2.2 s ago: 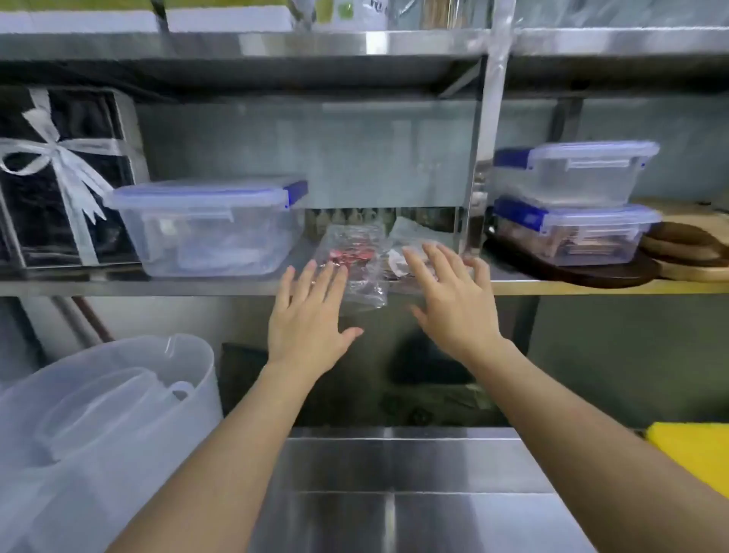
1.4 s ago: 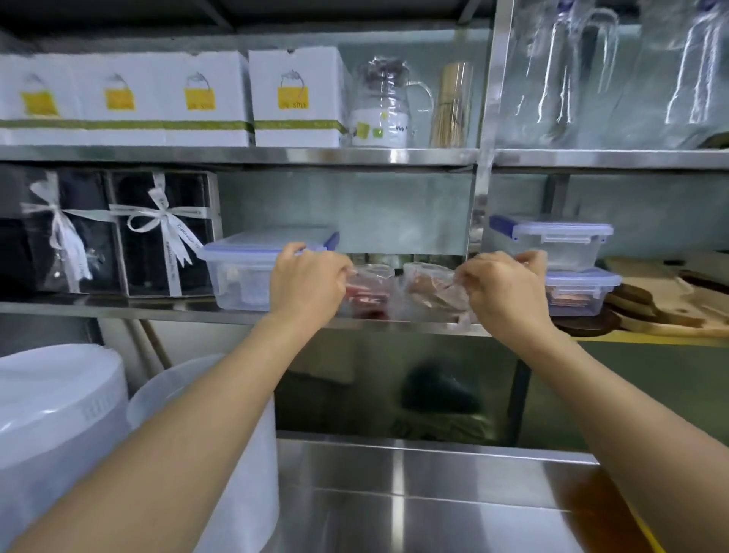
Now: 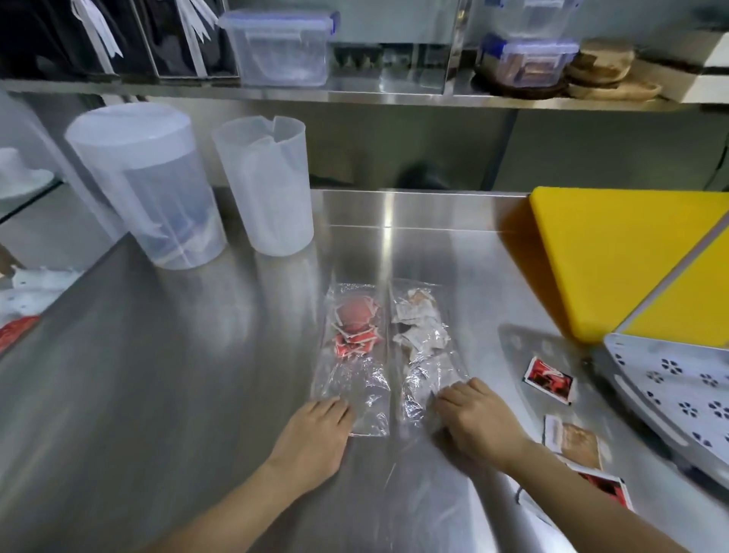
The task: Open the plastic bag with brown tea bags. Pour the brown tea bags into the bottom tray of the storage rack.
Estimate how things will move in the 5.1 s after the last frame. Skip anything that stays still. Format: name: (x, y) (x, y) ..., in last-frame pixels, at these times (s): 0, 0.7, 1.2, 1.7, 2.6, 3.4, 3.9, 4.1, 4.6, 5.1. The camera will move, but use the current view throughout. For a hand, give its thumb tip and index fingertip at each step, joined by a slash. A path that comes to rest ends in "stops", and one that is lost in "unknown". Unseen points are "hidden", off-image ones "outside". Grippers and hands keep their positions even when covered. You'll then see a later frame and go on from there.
clear plastic bag for brown tea bags: (425, 348) (423, 336) (458, 340) (461, 352) (448, 350) (455, 378) (447, 378) (450, 385) (510, 302) (512, 276)
bunch of brown tea bags: (419, 325) (422, 324) (454, 334) (480, 342) (449, 344) (490, 364) (490, 364) (490, 364) (512, 378) (517, 378)
left hand: (335, 443)/(344, 435) (422, 373)/(417, 373) (455, 355)/(449, 344) (450, 417)/(438, 371) (462, 425)/(444, 370) (437, 409)/(432, 379) (401, 396)/(364, 359) (407, 387)/(406, 354) (540, 236)/(508, 149) (581, 115)/(597, 135)
right hand: (454, 428)/(449, 427) (399, 391)/(425, 354) (487, 371)/(474, 366) (499, 369)/(510, 355) (483, 373)/(481, 375) (572, 392)/(572, 388) (413, 463)/(433, 410) (413, 447)/(436, 398) (524, 269)/(513, 279) (555, 298)/(559, 294)

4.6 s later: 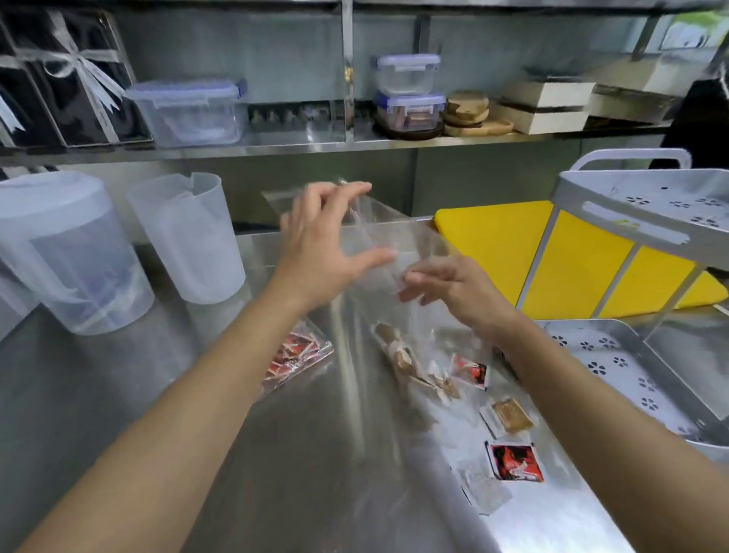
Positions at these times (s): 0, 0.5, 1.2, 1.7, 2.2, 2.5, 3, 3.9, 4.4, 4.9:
clear plastic bag for brown tea bags: (393, 302) (387, 281) (372, 312) (367, 268) (369, 297) (394, 287) (430, 313) (546, 348) (663, 339) (589, 371)
bunch of brown tea bags: (412, 367) (414, 366) (414, 362) (420, 309) (405, 345) (422, 321) (502, 352) (570, 368) (649, 349) (652, 392)
left hand: (400, 246)/(368, 185) (402, 157)/(419, 170) (381, 242)/(378, 246) (341, 201)/(341, 208) (332, 226)/(331, 233) (349, 214)/(358, 217) (519, 272)/(502, 245) (638, 284)/(612, 295) (709, 291)/(720, 296) (533, 313)/(532, 292)
right hand: (403, 275)/(396, 284) (433, 295)/(433, 291) (428, 291)/(425, 290) (469, 217)/(464, 225) (449, 241)/(449, 248) (470, 230)/(465, 239) (540, 237)/(534, 245) (618, 312)/(639, 282) (703, 369)/(688, 368) (699, 403)/(692, 408)

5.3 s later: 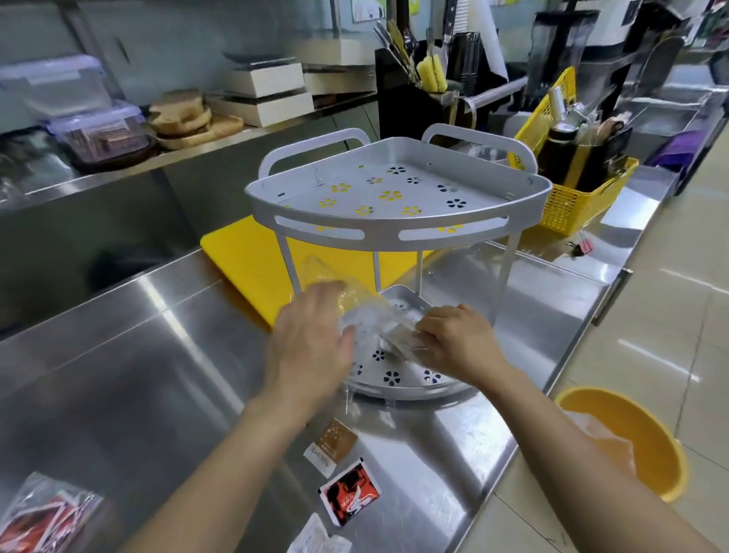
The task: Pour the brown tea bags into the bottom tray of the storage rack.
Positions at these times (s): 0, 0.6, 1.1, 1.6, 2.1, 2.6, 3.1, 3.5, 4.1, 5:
clear plastic bag for brown tea bags: (367, 319) (387, 349) (418, 333) (413, 342) (387, 369) (389, 364) (385, 383) (380, 390) (397, 383) (395, 363)
bunch of brown tea bags: (401, 336) (416, 340) (437, 311) (419, 325) (410, 357) (405, 334) (420, 355) (411, 353) (412, 333) (399, 338)
left hand: (346, 324)/(344, 281) (377, 337)/(383, 340) (370, 271)/(374, 281) (354, 277)/(355, 288) (343, 332)/(322, 363) (330, 318)/(326, 323) (322, 390)/(327, 392) (341, 371)/(337, 378) (318, 369)/(322, 370) (290, 310)/(300, 316)
right hand: (418, 335)/(434, 348) (429, 366)/(437, 347) (481, 287)/(481, 294) (467, 293)/(471, 281) (458, 356)/(455, 363) (458, 344)/(443, 337) (455, 391)/(451, 395) (451, 381)/(452, 389) (476, 369)/(464, 381) (473, 306)/(474, 329)

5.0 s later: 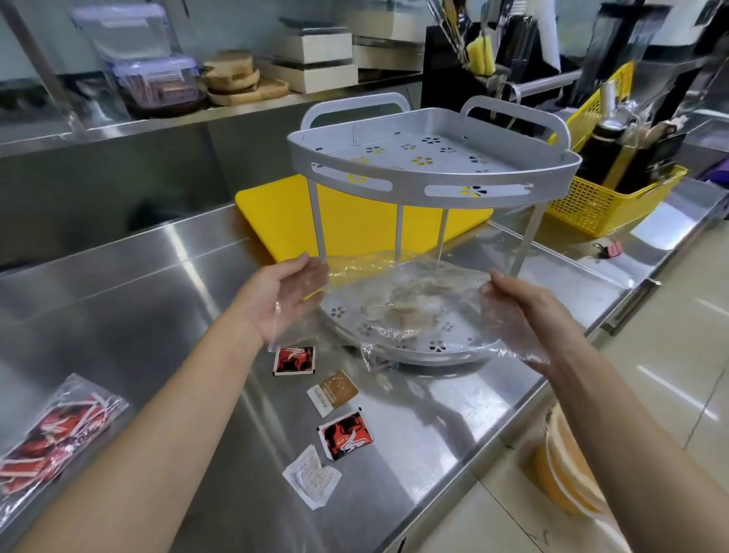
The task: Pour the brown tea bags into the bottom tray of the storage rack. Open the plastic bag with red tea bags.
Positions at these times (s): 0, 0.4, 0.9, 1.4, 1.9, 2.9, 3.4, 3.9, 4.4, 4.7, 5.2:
clear plastic bag for brown tea bags: (404, 314) (395, 349) (351, 385) (170, 484) outside outside outside stops
clear plastic bag for red tea bags: (55, 447) (55, 447) (55, 447) (55, 447) (55, 447) (76, 444) (140, 437) (211, 422) (192, 428) (209, 488) (210, 497)
bunch of red tea bags: (55, 442) (55, 442) (55, 442) (55, 442) (55, 442) (69, 429) (147, 416) (220, 406) (206, 405) (221, 461) (229, 474)
left hand: (313, 257)/(322, 263) (307, 370)/(310, 349) (272, 374)/(263, 376) (151, 417)/(144, 428) outside outside (33, 541)/(52, 496) (116, 465)/(103, 467) (65, 469)/(46, 470) outside (92, 497)/(57, 538)
right hand: (486, 276)/(483, 295) (488, 303)/(473, 334) (481, 409)/(458, 379) (325, 387)/(329, 394) outside (24, 518)/(10, 502) (139, 466)/(119, 469) (226, 378)/(239, 350) (222, 373)/(214, 369) (307, 414)/(295, 431) (223, 405)/(234, 405)

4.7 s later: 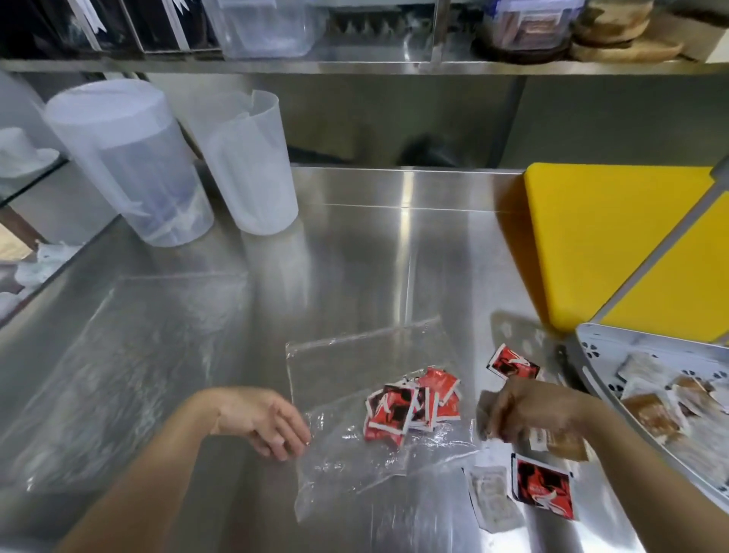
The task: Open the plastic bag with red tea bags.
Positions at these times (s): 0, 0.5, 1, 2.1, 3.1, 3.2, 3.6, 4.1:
clear plastic bag for red tea bags: (382, 410) (373, 412) (369, 304) (355, 242) (409, 297) (413, 295) (414, 274) (447, 281)
bunch of red tea bags: (410, 406) (401, 413) (395, 348) (385, 321) (448, 335) (447, 336) (435, 309) (470, 327)
left hand: (285, 447)/(305, 443) (327, 363)/(298, 370) (300, 236)/(298, 241) (384, 47)/(383, 53) (449, 240)/(436, 236) (432, 232)/(423, 233) (401, 198)/(409, 201) (428, 183)/(447, 175)
right hand: (510, 434)/(493, 441) (432, 362)/(440, 368) (455, 249)/(451, 252) (433, 298)/(429, 299) (489, 259)/(486, 260) (502, 264)/(495, 263) (507, 237)/(501, 238) (527, 218)/(521, 221)

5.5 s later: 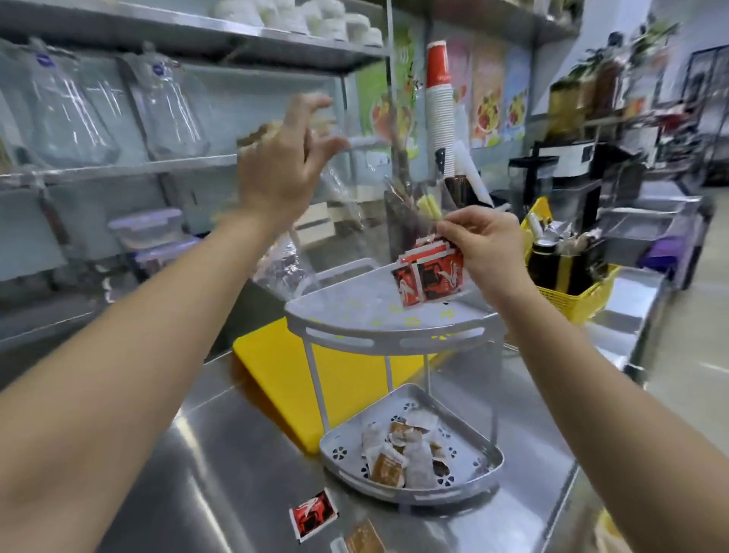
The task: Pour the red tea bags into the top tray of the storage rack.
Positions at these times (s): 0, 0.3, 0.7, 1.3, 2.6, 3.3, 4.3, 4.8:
clear plastic bag for red tea bags: (359, 222) (373, 252) (369, 283) (396, 261) (389, 270) (391, 169) (261, 180) outside
bunch of red tea bags: (428, 271) (434, 297) (420, 297) (423, 293) (434, 299) (414, 244) (399, 310) hidden
left hand: (355, 134)/(322, 99) (312, 228)/(300, 216) (439, 238)/(438, 176) (416, 194)/(403, 202) (310, 258)/(299, 210) (301, 166)/(306, 170) (111, 102)/(101, 111) outside
right hand: (438, 225)/(434, 226) (436, 255)/(433, 258) (422, 252)/(423, 252) (458, 301)/(459, 306) (471, 256)/(469, 256) (481, 102)/(486, 120) (349, 128)/(376, 114) (86, 388)/(105, 407)

